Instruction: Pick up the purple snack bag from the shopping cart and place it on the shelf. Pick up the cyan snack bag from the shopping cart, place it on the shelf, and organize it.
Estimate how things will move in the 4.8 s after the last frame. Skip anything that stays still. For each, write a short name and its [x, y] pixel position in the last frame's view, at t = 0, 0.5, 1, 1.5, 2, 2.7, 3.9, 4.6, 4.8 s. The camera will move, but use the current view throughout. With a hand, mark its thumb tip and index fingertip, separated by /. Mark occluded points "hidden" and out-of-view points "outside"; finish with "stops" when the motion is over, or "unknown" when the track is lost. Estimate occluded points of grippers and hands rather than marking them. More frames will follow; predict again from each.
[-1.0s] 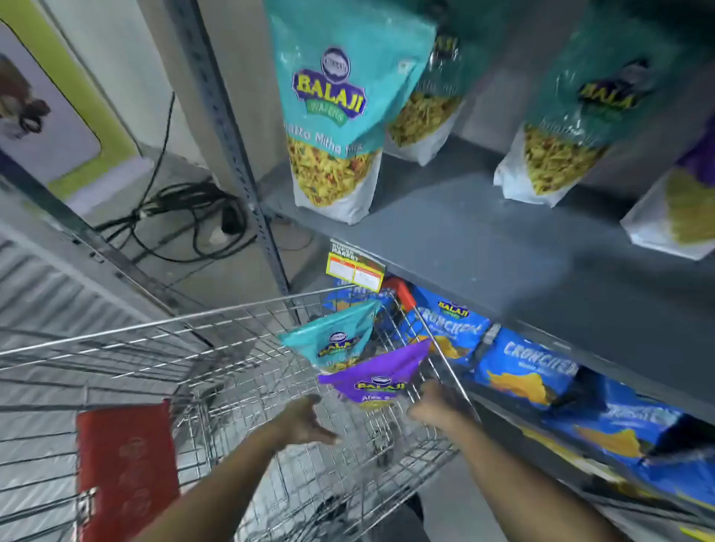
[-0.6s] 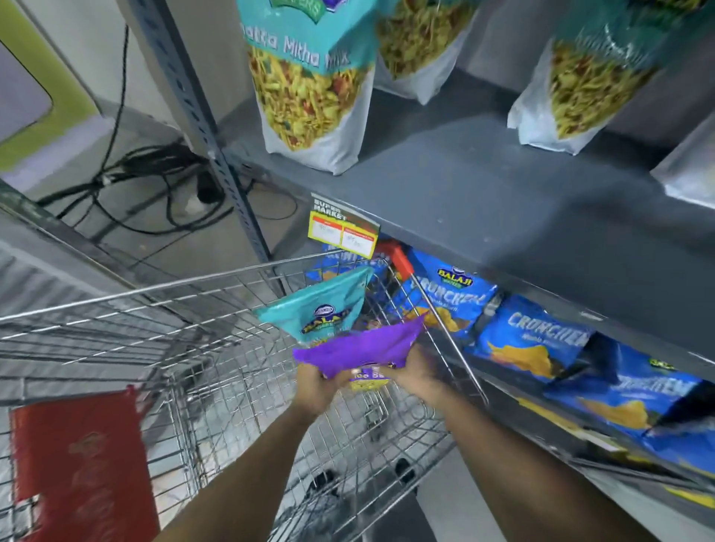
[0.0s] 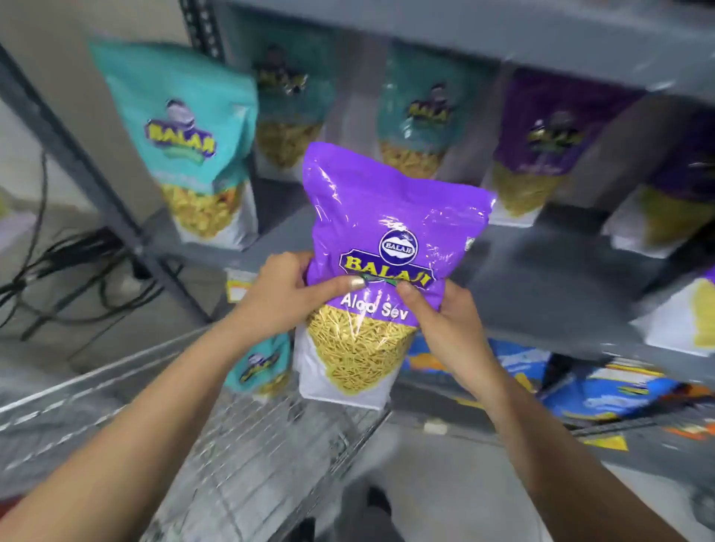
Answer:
purple Aloo Sev snack bag: [378, 277] [598, 222] [596, 212] stops
cyan Khatta Mitha snack bag: [260, 367] [260, 367] [260, 367] [255, 359] [254, 359] [387, 193] [377, 184] stops
left hand: [357, 280]/[341, 285] [582, 224]/[555, 222] [404, 268]/[403, 257] [245, 394]/[242, 377] [231, 337]/[237, 347] [360, 157]/[366, 151] [345, 249]/[338, 217] [350, 247]/[326, 213] [340, 238]/[321, 235]
right hand: [399, 286]/[392, 286] [614, 225]/[612, 216] [547, 278]/[580, 258] [281, 373]/[284, 349] [277, 345]/[276, 339] [415, 197]/[414, 204] [364, 260]/[381, 225] [377, 270]/[381, 233] [405, 250]/[386, 231]

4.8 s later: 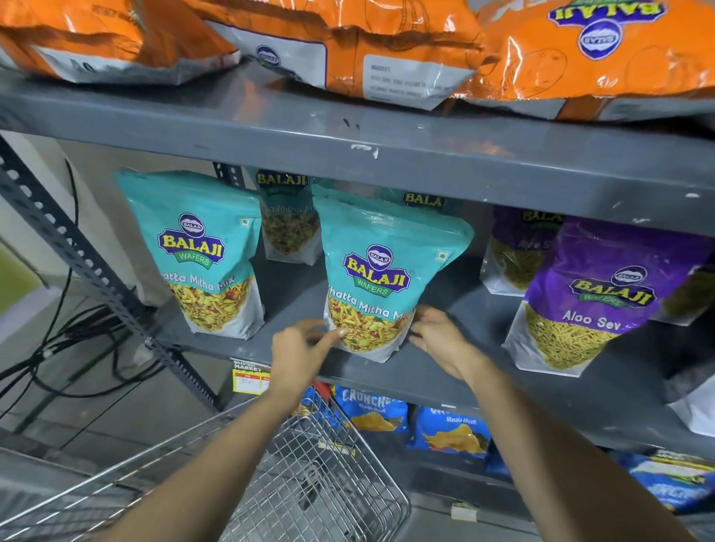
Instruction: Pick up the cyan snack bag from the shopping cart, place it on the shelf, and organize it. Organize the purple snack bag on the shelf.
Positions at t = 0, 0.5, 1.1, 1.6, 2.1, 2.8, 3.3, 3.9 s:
purple Aloo Sev snack bag: [600, 297] [600, 297] [600, 297] [600, 297] [600, 297] [610, 319] [609, 323] [627, 327]
left hand: [343, 329]/[325, 324] [345, 334]/[315, 310] [346, 349]/[341, 316] [340, 356]/[315, 329] [507, 379]/[481, 336] [550, 387]/[525, 358] [552, 394]/[524, 356] [572, 316]/[540, 278]
right hand: [410, 335]/[390, 317] [405, 314]/[389, 307] [401, 317]/[387, 312] [422, 314]/[409, 312] [564, 382]/[605, 359] [561, 391]/[603, 346] [568, 399]/[591, 360] [673, 318]/[686, 300]

